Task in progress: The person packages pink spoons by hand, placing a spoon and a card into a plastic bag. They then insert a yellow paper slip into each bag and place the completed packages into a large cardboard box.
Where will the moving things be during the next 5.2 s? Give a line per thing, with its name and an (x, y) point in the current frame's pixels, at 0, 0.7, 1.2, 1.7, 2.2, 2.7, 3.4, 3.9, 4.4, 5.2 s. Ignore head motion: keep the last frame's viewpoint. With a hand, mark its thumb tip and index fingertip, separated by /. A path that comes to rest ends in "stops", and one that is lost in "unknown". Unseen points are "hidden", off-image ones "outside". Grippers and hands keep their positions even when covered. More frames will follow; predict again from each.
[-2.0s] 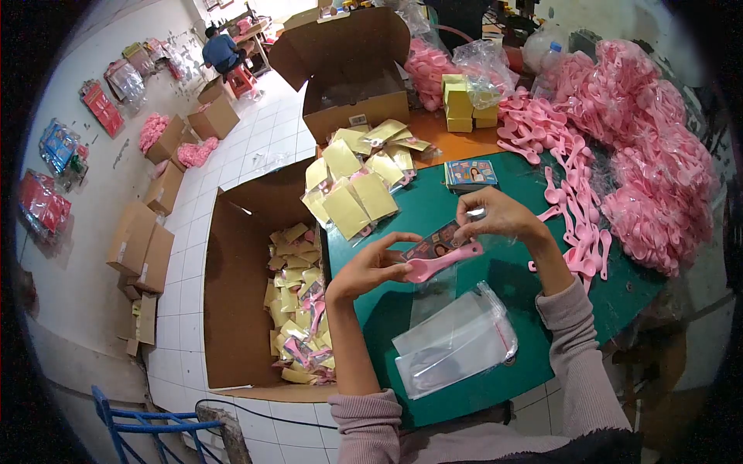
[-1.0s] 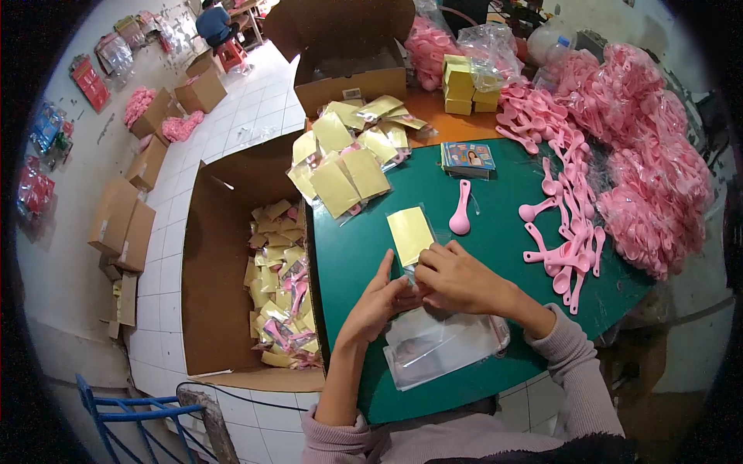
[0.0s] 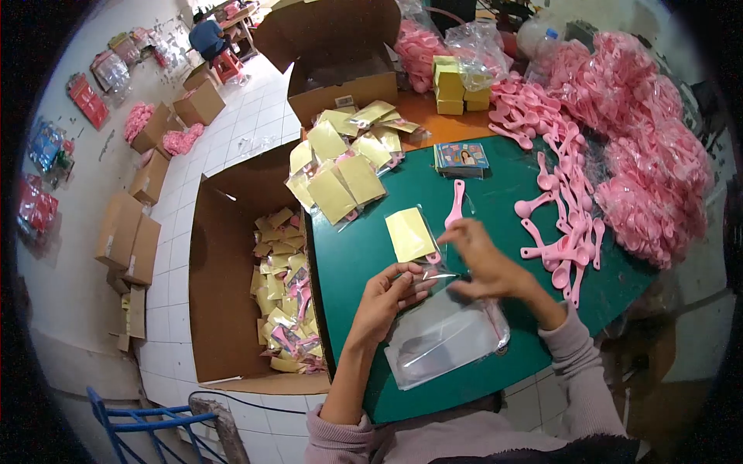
clear packet with pink spoon and yellow-backed card: (411, 238) (413, 240) (411, 241) (370, 223) stops
pink plastic spoon: (455, 206) (455, 206) (455, 206) (461, 213) (454, 213) (449, 206) (446, 216) (439, 220) (437, 230) (428, 270)
clear plastic bag: (423, 265) (423, 265) (423, 265) (423, 265) (423, 265) (423, 265) (417, 273) (415, 275) (422, 281) (424, 285)
left hand: (409, 274)/(421, 270) (417, 275)/(410, 273) (408, 272)/(399, 258) (394, 312)/(406, 272) outside (426, 280)/(428, 272) (418, 256)/(418, 245) (416, 257)/(408, 236) (420, 260)/(413, 236) (422, 254)/(423, 231)
right hand: (465, 254)/(455, 233) (440, 259)/(442, 260) (436, 258)/(438, 249) (470, 205)/(462, 195) (469, 208)/(468, 203) (471, 206)/(469, 200) (464, 192)/(459, 181) (457, 193)/(462, 179) (452, 200)/(456, 189) (435, 232)/(438, 215)

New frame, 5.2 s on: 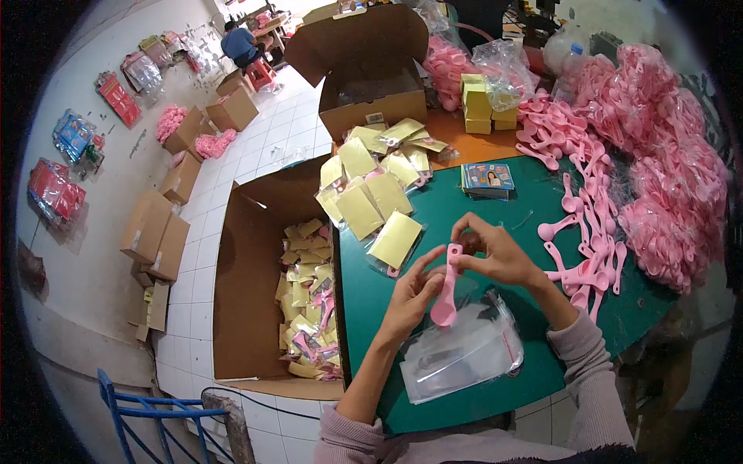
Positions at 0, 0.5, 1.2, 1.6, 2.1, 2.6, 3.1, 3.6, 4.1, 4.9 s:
pink plastic spoon: (447, 290) (421, 315) (420, 315) (431, 329) (440, 288) hidden hidden hidden (455, 277) (461, 288)
picture card with yellow back: (488, 176) (488, 176) (470, 221) (463, 290) (445, 273) (448, 232) (451, 247) (450, 247) (445, 251) (443, 261)
clear plastic bag: (442, 304) (427, 300) (430, 304) (437, 321) (443, 280) (459, 236) (452, 256) (450, 255) (445, 260) (444, 266)
left hand: (442, 275)/(445, 252) (423, 268)/(442, 268) (427, 267)/(444, 272) (450, 289)/(457, 287) (424, 294)/(423, 260) (426, 276)/(416, 252) (436, 297)/(426, 273) (439, 294)/(424, 268) (433, 290)/(440, 282) (440, 295)/(431, 294)
right hand: (456, 254)/(460, 237) (473, 211)/(459, 217) (493, 212)/(495, 204) (477, 286)/(482, 269) (475, 262)/(482, 259) (475, 259)/(472, 241) (457, 313)/(457, 299) (450, 308)/(452, 299) (514, 253)/(517, 227) (466, 283)/(468, 284)

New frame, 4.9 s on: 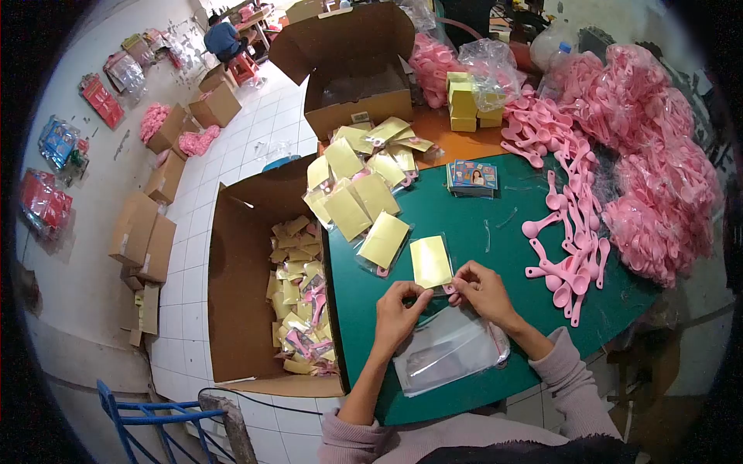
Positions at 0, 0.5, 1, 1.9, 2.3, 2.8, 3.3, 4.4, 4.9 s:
picture card with yellow back: (431, 261) (431, 261) (407, 159) stops
clear plastic bag: (432, 266) (432, 266) (408, 163) stops
pink plastic spoon: hidden hidden hidden (501, 232) (498, 236) (498, 223) (474, 270) (452, 311) (434, 330)
clear plastic bag: hidden hidden (452, 330) (452, 329) (443, 330) (431, 317) (438, 324) (439, 324) (435, 319)
left hand: (428, 293)/(419, 292) (424, 288)/(415, 272) (450, 312)/(445, 287) (448, 313)/(440, 302) (441, 308)/(435, 300) (440, 305)/(434, 284) (444, 307)/(447, 311) (447, 306)/(454, 300) (437, 300)/(451, 307)
right hand: (453, 281)/(455, 282) (458, 277)/(454, 264) (492, 143)/(491, 133) (533, 257)/(522, 241) (529, 228)/(521, 216) (517, 229)/(516, 220) (500, 250)/(510, 236) (470, 283)/(477, 269) (476, 297)/(462, 296)

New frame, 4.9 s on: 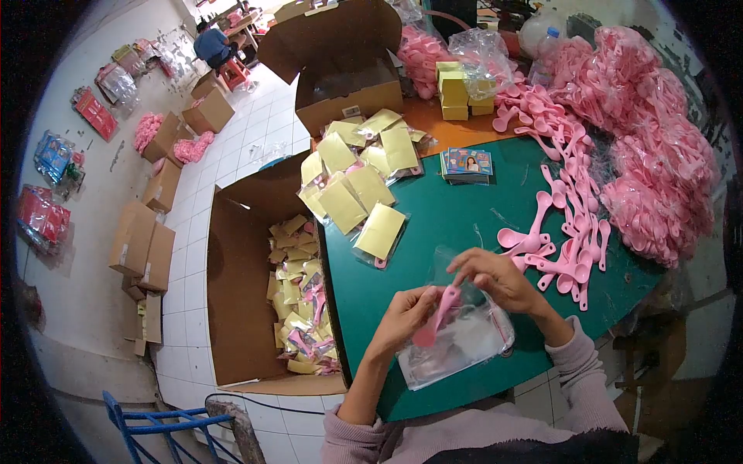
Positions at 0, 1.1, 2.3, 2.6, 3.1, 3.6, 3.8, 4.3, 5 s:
pink plastic spoon: (435, 319) (424, 325) (429, 337) (429, 337) (437, 338) (448, 310) (450, 314) (458, 301) (468, 284)
picture card with yellow back: (468, 161) (488, 215) (451, 308) (446, 314) (446, 317) (450, 295) (452, 299) (434, 300) (457, 250)
clear plastic bag: (435, 307) (428, 311) (439, 321) (437, 324) (440, 328) (451, 302) (453, 305) (438, 304) (455, 266)
blue picture card: hidden (467, 209) (484, 261) (491, 257) stops
left hand: (436, 288)/(452, 295) (422, 280)/(443, 283) (442, 299)/(447, 297) (442, 299)/(445, 303) (450, 308)/(436, 272) (427, 313)/(423, 274) (431, 321)/(431, 283) (417, 293)/(426, 280) (446, 315)/(448, 303)
right hand: (476, 281)/(461, 282) (505, 203)/(514, 207) (482, 275)/(480, 277) (464, 303)/(462, 296) (461, 314)/(457, 304) (474, 297)/(488, 284) (472, 299)/(483, 287) (459, 289)/(439, 272) (460, 256)/(464, 232)

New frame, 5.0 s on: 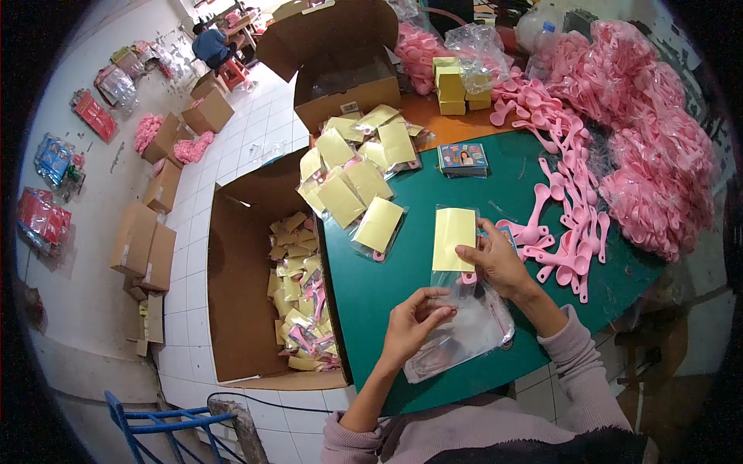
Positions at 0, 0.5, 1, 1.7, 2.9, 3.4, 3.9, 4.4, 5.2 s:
pink plastic spoon: (467, 275) (460, 273) (451, 272) hidden (451, 301) (452, 322) hidden hidden hidden
picture card with yellow back: (454, 240) (442, 243) (432, 250) (430, 258) (430, 281) (433, 296) (433, 304) (433, 308) (351, 196)
clear plastic bag: (453, 258) (444, 261) (436, 265) (431, 268) (433, 291) (434, 301) (433, 306) (434, 309) (352, 198)
left hand: (445, 307)/(446, 295) (443, 312)/(448, 295) (431, 308)/(447, 309) (415, 307)/(444, 317) (420, 322)/(444, 322) (430, 343)/(427, 334) (433, 345)/(426, 341) (430, 341)/(423, 326) (449, 306)/(444, 286)
right hand: (458, 247)/(462, 224) (454, 249)/(453, 228) (447, 258)/(446, 235) (434, 321)/(437, 309) (474, 321)/(471, 289) (466, 332)/(465, 322) (460, 329)/(463, 328) (462, 329)/(458, 312) (533, 229)/(532, 220)

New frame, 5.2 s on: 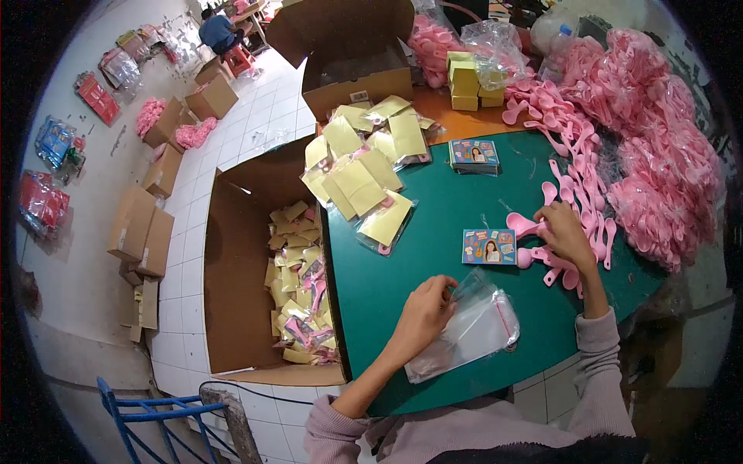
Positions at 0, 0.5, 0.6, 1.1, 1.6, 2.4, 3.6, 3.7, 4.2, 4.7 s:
blue picture card: (490, 246) (490, 246) (490, 246) (490, 246) (490, 246) (490, 246) (493, 247) (491, 253) (492, 288) (491, 295)
pink plastic spoon: (534, 229) (533, 215) (527, 222) (509, 271) (492, 270) (475, 280) (430, 330) (431, 330) (432, 333) (432, 338)
clear plastic bag: (455, 304) (456, 305) (456, 304) (451, 305) (437, 308) (441, 314) (442, 317) (443, 318) (441, 323) (441, 324)
left hand: (455, 306)/(451, 284) (452, 302)/(445, 294) (451, 301)/(445, 293) (449, 298)/(442, 295) (435, 289)/(432, 280) (448, 297)/(446, 277) (438, 284)/(456, 289) (440, 284)/(458, 292) (446, 290)/(458, 298) (451, 297)/(458, 303)
right hand: (542, 231)/(541, 222) (541, 231)/(535, 224) (526, 242)/(518, 241) (497, 273)/(498, 264) (506, 257)/(503, 244) (499, 263)/(499, 246) (512, 250)/(512, 240) (513, 251)/(509, 239) (511, 272)/(500, 260) (511, 282)/(499, 269)

